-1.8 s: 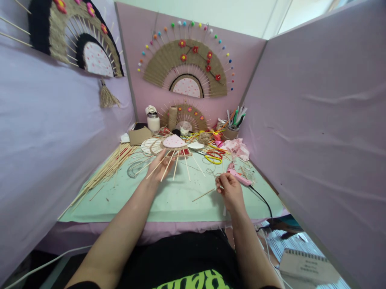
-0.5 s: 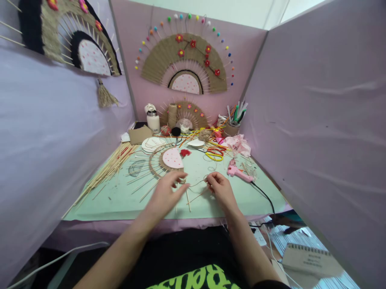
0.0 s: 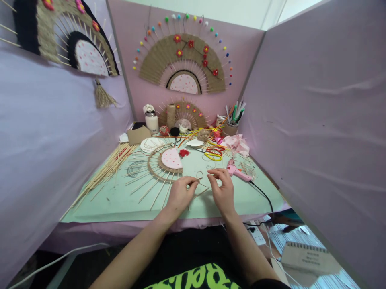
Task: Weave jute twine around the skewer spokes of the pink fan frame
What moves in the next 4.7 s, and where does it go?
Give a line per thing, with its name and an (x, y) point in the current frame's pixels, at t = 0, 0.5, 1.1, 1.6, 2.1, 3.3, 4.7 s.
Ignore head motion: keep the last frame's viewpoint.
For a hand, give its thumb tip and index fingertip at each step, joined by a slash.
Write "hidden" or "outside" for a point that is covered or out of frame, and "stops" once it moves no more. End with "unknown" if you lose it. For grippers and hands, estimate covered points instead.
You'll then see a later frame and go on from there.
pink fan frame with skewer spokes: (166, 162) (166, 162) (166, 162) (166, 162) (166, 161) (169, 146) (150, 150)
strand of jute twine: (202, 177) (202, 182) (205, 179) (209, 183) (196, 194) (196, 194) (190, 181)
left hand: (197, 181)/(201, 183) (197, 185)/(199, 189) (198, 185)/(201, 186) (211, 212)/(217, 201) (208, 218)/(216, 209) (180, 154)/(190, 154) (162, 146)/(171, 142)
right hand: (209, 175)/(206, 173) (205, 178)/(205, 181) (272, 241)/(270, 242) (216, 180)/(213, 180) (173, 161)/(180, 160) (184, 150)/(187, 149) (202, 177)/(198, 180)

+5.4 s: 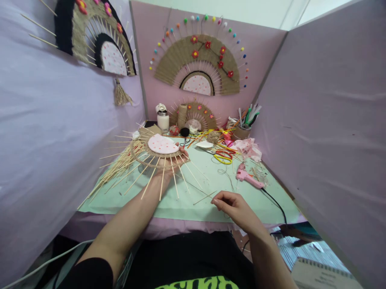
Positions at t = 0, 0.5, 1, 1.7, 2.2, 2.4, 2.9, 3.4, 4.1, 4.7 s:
pink fan frame with skewer spokes: (160, 149) (162, 150) (180, 156) (180, 152) (197, 145) (196, 147) (193, 153) (192, 153) (185, 149) (192, 152)
strand of jute twine: (207, 195) (209, 185) (217, 179) (216, 180) (223, 177) (223, 178) (223, 182) (225, 181) (233, 180) (231, 183)
left hand: (172, 148)/(177, 142) (175, 148)/(179, 143) (192, 158)/(200, 158) (187, 154)/(194, 154) (198, 160)/(194, 152) (200, 165)/(197, 153) (199, 173)/(205, 169) (196, 176)/(207, 172) (191, 170)/(202, 165) (192, 176)/(206, 171)
right hand: (212, 200)/(214, 206) (215, 187)/(215, 192) (221, 176)/(220, 180) (220, 181)/(220, 187) (226, 176)/(223, 179) (225, 176)/(224, 179) (224, 177)/(224, 179) (227, 178)/(227, 181) (238, 193)/(237, 182) (237, 183)/(239, 180)

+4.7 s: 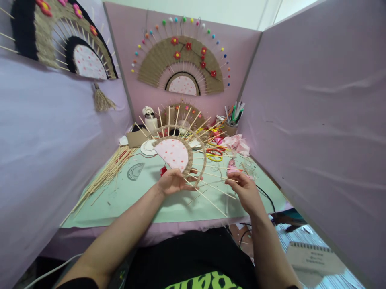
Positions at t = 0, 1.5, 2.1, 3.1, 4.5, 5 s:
pink fan frame with skewer spokes: (179, 153) (186, 158) (184, 157) (189, 158) stops
strand of jute twine: (218, 181) (216, 173) (216, 173) (220, 171) stops
left hand: (182, 177)/(196, 171) (184, 182)/(203, 169) (184, 180)/(201, 168) (181, 184)/(201, 175) (184, 187)/(206, 183) (182, 183)/(200, 174)
right hand: (226, 179)/(228, 176) (217, 171)/(218, 174) (219, 172)/(219, 175) (223, 174)/(223, 171) (221, 167)/(221, 169) (223, 168)/(222, 169)

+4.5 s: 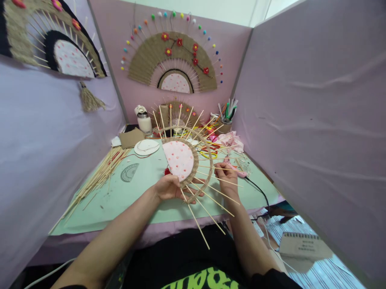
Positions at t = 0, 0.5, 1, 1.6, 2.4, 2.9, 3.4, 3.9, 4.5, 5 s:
pink fan frame with skewer spokes: (185, 159) (183, 158) (179, 156) (175, 153) (184, 161) (172, 155) (161, 152) (162, 154) (173, 164) (173, 167)
strand of jute twine: (215, 168) (215, 168) (212, 171) (219, 174) (214, 170) (209, 166) (207, 169) (209, 169) (205, 166) hidden
left hand: (179, 187)/(200, 181) (176, 183)/(195, 173) (173, 171)/(189, 163) (168, 173)/(186, 159) (170, 186)/(195, 178) (156, 176)/(178, 173) (147, 170)/(166, 164) (147, 173)/(164, 170) (157, 167)/(173, 182) (158, 159)/(168, 183)
right hand: (216, 164)/(216, 166) (218, 165)/(217, 167) (216, 170)/(217, 172) (231, 172)/(231, 170) (217, 165)/(221, 164) (214, 165)/(216, 163) (216, 167)/(219, 166) (217, 168)/(220, 166) (204, 164)/(204, 166) (200, 164)/(197, 162)

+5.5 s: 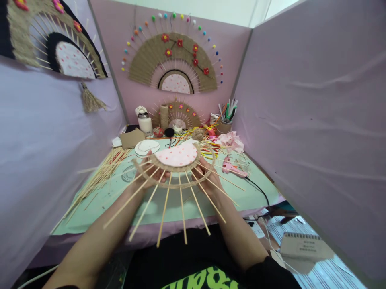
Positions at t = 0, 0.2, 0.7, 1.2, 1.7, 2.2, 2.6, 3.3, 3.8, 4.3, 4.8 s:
pink fan frame with skewer spokes: (177, 161) (182, 153) (189, 155) (178, 152) (176, 153) (172, 151) (170, 151) (172, 151) (180, 154) (179, 153) (174, 151)
strand of jute twine: hidden hidden hidden (198, 172) (208, 176) (209, 183) (205, 188) (210, 175) (207, 174) (204, 173) (205, 182)
left hand: (154, 154)/(167, 161) (174, 170)/(181, 156) (183, 162)/(190, 156) (174, 161)/(182, 154) (175, 162)/(177, 151) (174, 162)/(175, 151) (172, 161)/(172, 150) (172, 161)/(174, 151) (170, 159)/(176, 160) (170, 159)/(176, 160) (166, 158)/(172, 157)
right hand: (199, 155)/(199, 165) (202, 149)/(199, 160) (202, 157)/(200, 155) (199, 173)/(198, 172) (212, 179)/(212, 176) (214, 188)/(214, 191) (209, 192)/(209, 196) (215, 173)/(214, 176) (209, 171)/(207, 176) (208, 173)/(207, 178) (206, 183)/(206, 181)

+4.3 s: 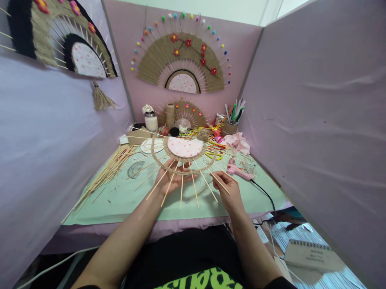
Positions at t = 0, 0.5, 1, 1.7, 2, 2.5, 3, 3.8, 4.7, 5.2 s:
pink fan frame with skewer spokes: (184, 152) (180, 150) (175, 148) (174, 148) (183, 151) (191, 155) (195, 159) (196, 151) (182, 144) (177, 144)
strand of jute twine: (209, 173) (210, 182) (212, 182) (218, 178) (221, 177) (219, 177) (219, 177) (212, 176) (210, 179) (208, 193)
left hand: (175, 158)/(182, 159) (171, 156)/(177, 156) (169, 156)/(174, 155) (168, 155)/(172, 155) (173, 157)/(181, 158) (173, 157)/(186, 159) (177, 160)/(191, 161) (186, 164)/(189, 153) (184, 164)/(176, 146) (182, 162)/(170, 145)
right hand: (213, 174)/(212, 178) (211, 184)/(210, 181) (217, 191)/(215, 190) (223, 178)/(222, 180) (224, 173)/(224, 176) (225, 172)/(226, 168) (223, 165)/(216, 166) (215, 166)/(210, 164) (214, 182)/(215, 186) (211, 199)/(211, 203)

